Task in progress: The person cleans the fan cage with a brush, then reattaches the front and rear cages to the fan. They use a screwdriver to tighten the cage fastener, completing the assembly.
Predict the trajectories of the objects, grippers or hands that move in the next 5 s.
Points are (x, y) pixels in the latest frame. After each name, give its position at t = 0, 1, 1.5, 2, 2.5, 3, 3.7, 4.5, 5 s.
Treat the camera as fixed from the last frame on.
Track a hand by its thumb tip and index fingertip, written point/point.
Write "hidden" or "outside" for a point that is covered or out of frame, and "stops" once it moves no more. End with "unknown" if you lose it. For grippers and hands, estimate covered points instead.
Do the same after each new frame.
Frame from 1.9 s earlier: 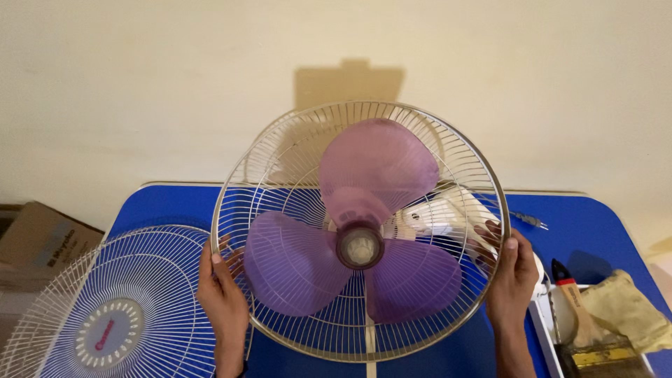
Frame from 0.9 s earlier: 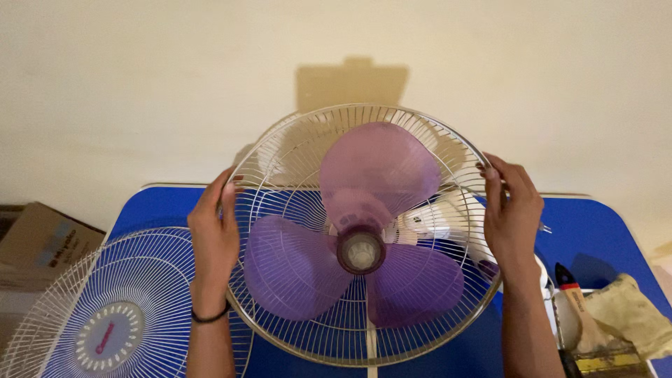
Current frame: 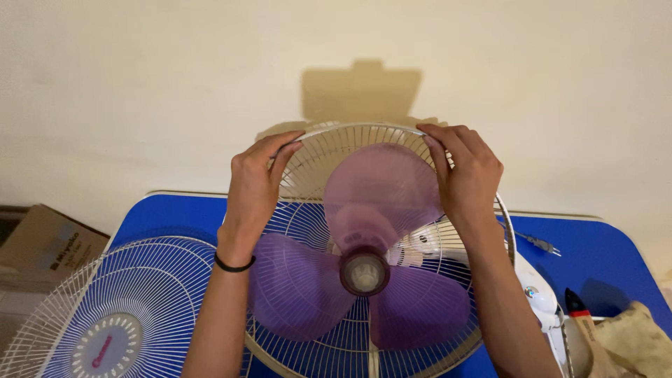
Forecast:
thin whitish fan cage clamp ring: (376, 255) (358, 264) (357, 253) (348, 246) (344, 243) (355, 255) (359, 273) (367, 267) (369, 267)
left hand: (297, 145)/(298, 129) (242, 201)/(240, 176) (211, 270)/(202, 243) (216, 301)/(198, 278) (214, 300)/(197, 277) (206, 242)/(206, 216) (314, 144)/(323, 128) (351, 138)/(356, 130) (363, 137)/(365, 130)
right hand: (426, 138)/(423, 125) (433, 144)/(428, 128) (514, 228)/(519, 209) (496, 308)/(500, 288) (494, 305)/(503, 287) (509, 256)/(501, 241) (465, 170)/(459, 161) (460, 161)/(442, 163) (458, 163)/(447, 162)

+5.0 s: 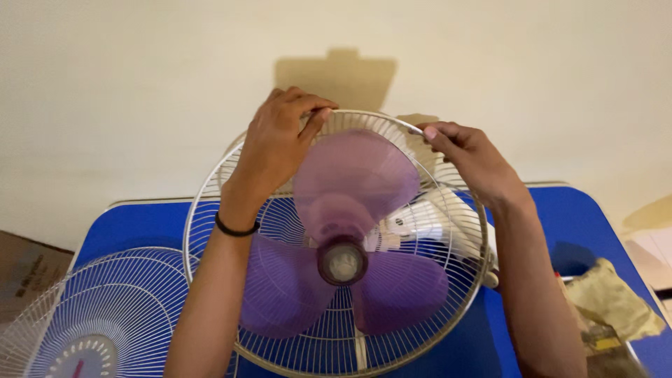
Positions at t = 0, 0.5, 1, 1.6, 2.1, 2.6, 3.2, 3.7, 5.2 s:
thin whitish fan cage clamp ring: (350, 246) (377, 296) (377, 296) (399, 304) (418, 305) (433, 309) (449, 300) (459, 299) (429, 302)
screwdriver with black and red handle: (547, 362) (547, 362) (547, 362) (547, 362) (547, 362) outside outside outside outside
left hand: (328, 114)/(331, 107) (382, 169)/(396, 146) (474, 322)/(486, 303) (509, 317)/(514, 310) (525, 316)/(525, 309) (541, 315)/(540, 308) (546, 298)/(553, 299) (557, 285)/(560, 283) (546, 319)/(540, 295)
right hand: (426, 132)/(417, 134) (464, 158)/(438, 162) (474, 181)/(440, 187) (497, 203)/(478, 195) (558, 341)/(574, 332) (561, 354)/(570, 343) (614, 372)/(605, 366) outside outside

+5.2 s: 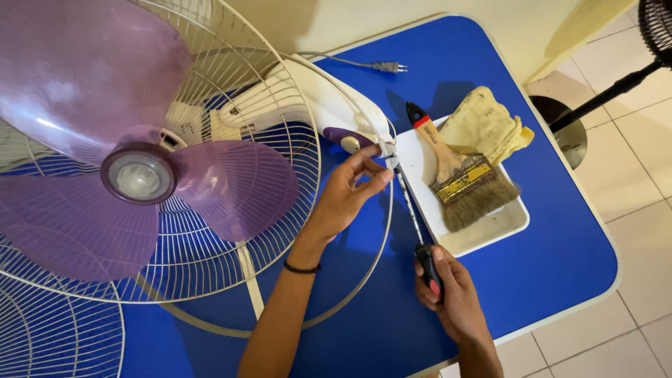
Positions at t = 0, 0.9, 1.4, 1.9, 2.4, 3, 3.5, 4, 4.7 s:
thin whitish fan cage clamp ring: (260, 194) (265, 189) (263, 190) (261, 193) (260, 191) (258, 190) (264, 186) (267, 160) (258, 164)
screwdriver with black and red handle: (421, 245) (426, 246) (427, 242) (422, 244) (427, 241) (418, 243) (414, 245) (427, 233) (416, 212)
left hand: (390, 178)/(391, 155) (387, 156)/(398, 154) (388, 160)/(397, 154) (387, 162)/(382, 142) (379, 161)/(386, 142) (373, 156)/(381, 135) (369, 152)/(381, 135) (367, 114)/(385, 103) (361, 94)/(382, 90)
right hand: (439, 248)/(420, 269) (443, 247)/(423, 265) (434, 255)/(430, 249) (424, 261)/(430, 246) (429, 263)/(438, 245) (437, 264)/(424, 251) (432, 271)/(422, 253) (447, 265)/(452, 252) (440, 244)/(436, 235)

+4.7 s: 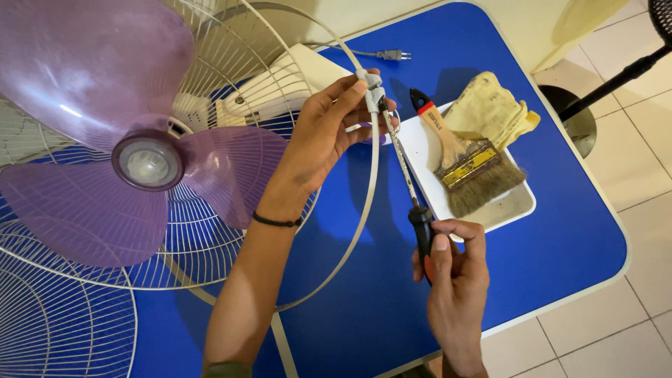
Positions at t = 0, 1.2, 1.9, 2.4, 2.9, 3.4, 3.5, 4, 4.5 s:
thin whitish fan cage clamp ring: (254, 158) (258, 145) (258, 146) (256, 144) (262, 132) (260, 106) (249, 104) (166, 107) (27, 166)
screwdriver with black and red handle: (415, 205) (422, 212) (419, 212) (422, 212) (430, 214) (442, 220) (437, 222) (417, 216) (410, 212)
left hand: (356, 84)/(378, 80) (353, 78)/(379, 74) (354, 79)/(380, 74) (352, 77)/(379, 72) (371, 89)/(385, 69) (389, 57)/(400, 26) (372, 49)/(385, 19) (347, 139)/(361, 106) (297, 143)/(302, 106)
right hand: (440, 236)/(436, 228) (435, 263)/(444, 243) (446, 255)/(436, 238) (454, 257)/(442, 236) (458, 258)/(450, 240) (477, 256)/(463, 243) (474, 255)/(459, 242) (451, 248)/(430, 225) (442, 245)/(414, 218)

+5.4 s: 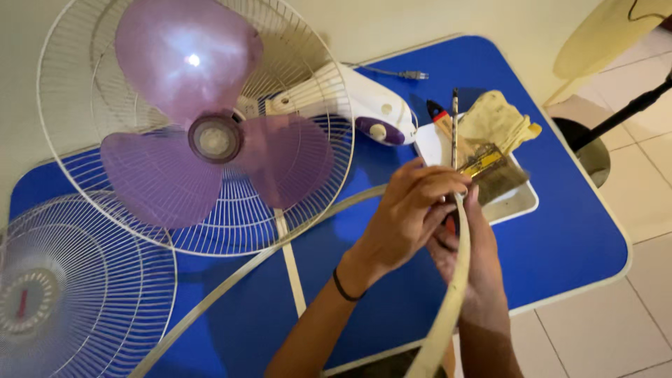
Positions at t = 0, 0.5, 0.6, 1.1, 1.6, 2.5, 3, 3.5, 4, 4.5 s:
thin whitish fan cage clamp ring: (294, 310) (313, 330) (312, 337) (313, 279) (288, 120) hidden outside (258, 128) (250, 154) (252, 159)
screwdriver with black and red handle: (455, 168) (510, 146) (522, 147) (612, 19) outside outside outside (452, 101) (417, 106) (435, 163)
left hand: (455, 208)/(461, 188) (500, 213)/(503, 191) (508, 208)/(516, 190) (474, 177)/(459, 119) unknown
right hand: (477, 196)/(450, 205) (518, 203)/(494, 192) (549, 185)/(523, 174) (556, 50)/(492, 55) outside unknown

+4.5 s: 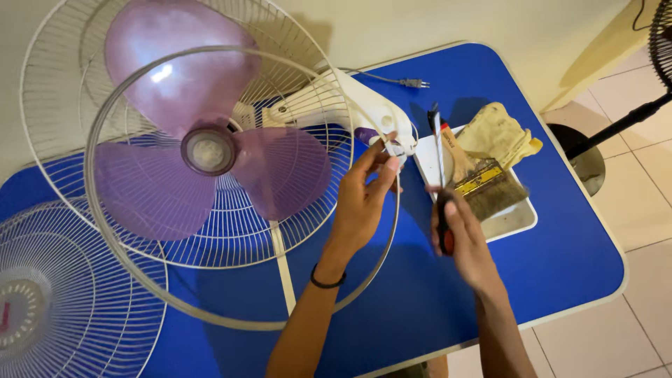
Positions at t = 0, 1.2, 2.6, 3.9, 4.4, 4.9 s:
thin whitish fan cage clamp ring: (244, 188) (249, 174) (248, 175) (233, 177) (225, 170) (226, 160)
screwdriver with black and red handle: (442, 189) (419, 227) (422, 231) (417, 237) (418, 243) (416, 242)
left hand: (395, 165)/(394, 137) (389, 154)/(400, 141) (387, 158)/(398, 148) (399, 182)/(403, 169) (397, 191)/(400, 173) (394, 204)/(398, 183)
right hand: (449, 203)/(429, 189) (432, 239)/(412, 225) (436, 244)/(425, 229) (411, 252)/(423, 235) (417, 255)/(410, 244) (416, 252)/(416, 239)

